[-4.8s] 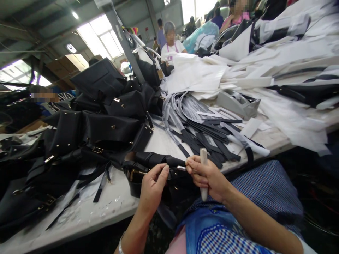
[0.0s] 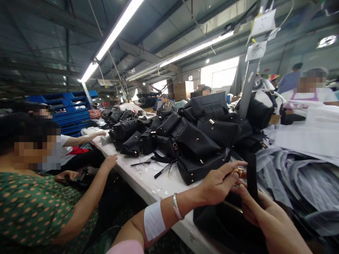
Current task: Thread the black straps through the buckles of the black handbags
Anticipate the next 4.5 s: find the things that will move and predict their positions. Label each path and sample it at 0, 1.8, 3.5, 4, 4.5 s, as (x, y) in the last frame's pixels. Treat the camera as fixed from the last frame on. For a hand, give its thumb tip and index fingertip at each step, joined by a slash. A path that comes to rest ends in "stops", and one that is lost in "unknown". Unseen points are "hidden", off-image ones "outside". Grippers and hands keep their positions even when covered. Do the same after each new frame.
black handbag with gold zipper: (225, 222) (203, 234) hidden (239, 223) (226, 226)
black strap in clear plastic wrap: (254, 198) hidden hidden outside outside
left hand: (242, 176)/(247, 164) (226, 192)/(232, 172) unknown

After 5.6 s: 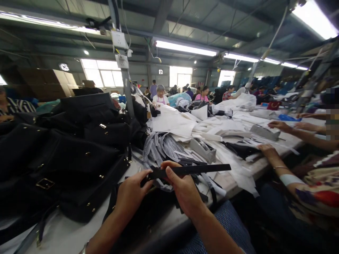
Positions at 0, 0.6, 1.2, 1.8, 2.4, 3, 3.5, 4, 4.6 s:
black handbag with gold zipper: (151, 212) (138, 218) (137, 218) (137, 219) (137, 220) (137, 220) (137, 220) (138, 220) (134, 219)
black strap in clear plastic wrap: (168, 182) (166, 178) (167, 169) (167, 169) (168, 169) (167, 170) (167, 168) (170, 168) (160, 187)
left hand: (151, 179)/(152, 171) (150, 181)/(154, 170) (152, 182)/(152, 171) (150, 185)/(154, 170) (150, 185)/(155, 171) (151, 184)/(154, 171) (151, 185)/(153, 171) (153, 193)/(155, 172) (131, 190)/(129, 177)
right hand: (168, 167)/(165, 163) (163, 171)/(159, 172) (155, 179)/(152, 177) (157, 178)/(153, 178) (155, 181)/(152, 181) (160, 176)/(158, 178) (158, 179)/(155, 178) (156, 177)/(153, 177) (195, 148)/(188, 149)

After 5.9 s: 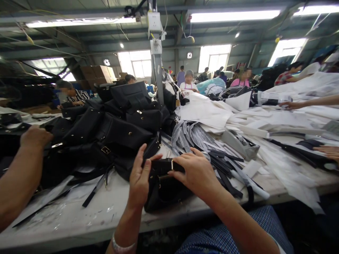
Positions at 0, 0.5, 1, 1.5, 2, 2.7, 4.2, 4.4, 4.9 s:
black strap in clear plastic wrap: (199, 169) (205, 156) (208, 155) (182, 166) (199, 176) (193, 176) (188, 162) (192, 162) (190, 167)
left hand: (147, 159)/(141, 146) (123, 164)/(119, 158) (116, 166)/(115, 161) (139, 141)/(137, 130) (168, 174)/(170, 164) (159, 176)/(157, 168) (162, 181)/(159, 173) (162, 181)/(160, 173) (148, 174)/(147, 168)
right hand: (171, 173)/(174, 166) (173, 171)/(174, 166) (176, 166)/(176, 161) (166, 165)/(163, 152) (232, 132)/(226, 135) (207, 144)/(206, 152) (160, 172)/(167, 177) (165, 171)/(171, 176) (166, 188)/(161, 188)

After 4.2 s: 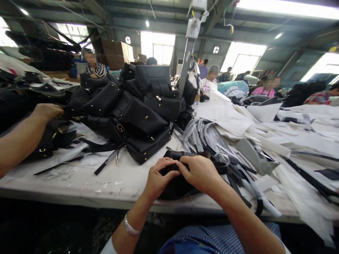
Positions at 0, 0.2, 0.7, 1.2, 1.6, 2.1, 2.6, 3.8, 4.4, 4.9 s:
black handbag with gold zipper: (181, 182) (183, 183) (180, 181) (181, 182) (187, 180) (189, 180) (208, 182) (204, 193) stops
black strap in clear plastic wrap: (212, 161) (216, 161) (209, 165) (212, 158) (211, 157) (232, 154) (243, 155) (242, 150) (237, 148) (240, 152)
left hand: (179, 172)/(177, 163) (179, 172)/(178, 163) (166, 162)/(164, 155) (165, 162)/(159, 156) (172, 165)/(164, 159) (157, 171)/(148, 168) (169, 154)/(167, 146) (212, 165)/(203, 166) (210, 161)/(207, 157) (206, 161)/(215, 161)
right hand: (180, 163)/(185, 170) (185, 163)/(189, 169) (194, 181)/(189, 179) (178, 160)/(186, 159) (182, 159)/(180, 157) (210, 149)/(206, 146) (221, 154)/(217, 150) (234, 158)/(217, 156) (206, 169)/(204, 155) (198, 167)/(196, 159)

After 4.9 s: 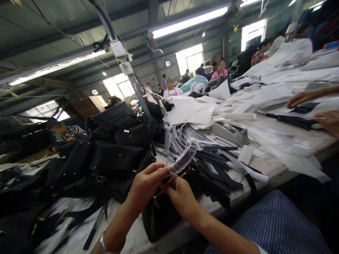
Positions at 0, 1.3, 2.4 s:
black handbag with gold zipper: (169, 208) (167, 209) (168, 201)
black strap in clear plastic wrap: (190, 148) (181, 146) (174, 148)
left hand: (164, 174)/(172, 169) (161, 183)/(152, 160) (147, 181)/(153, 174)
right hand: (162, 184)/(157, 177) (162, 173)/(161, 178) (183, 157)/(177, 157)

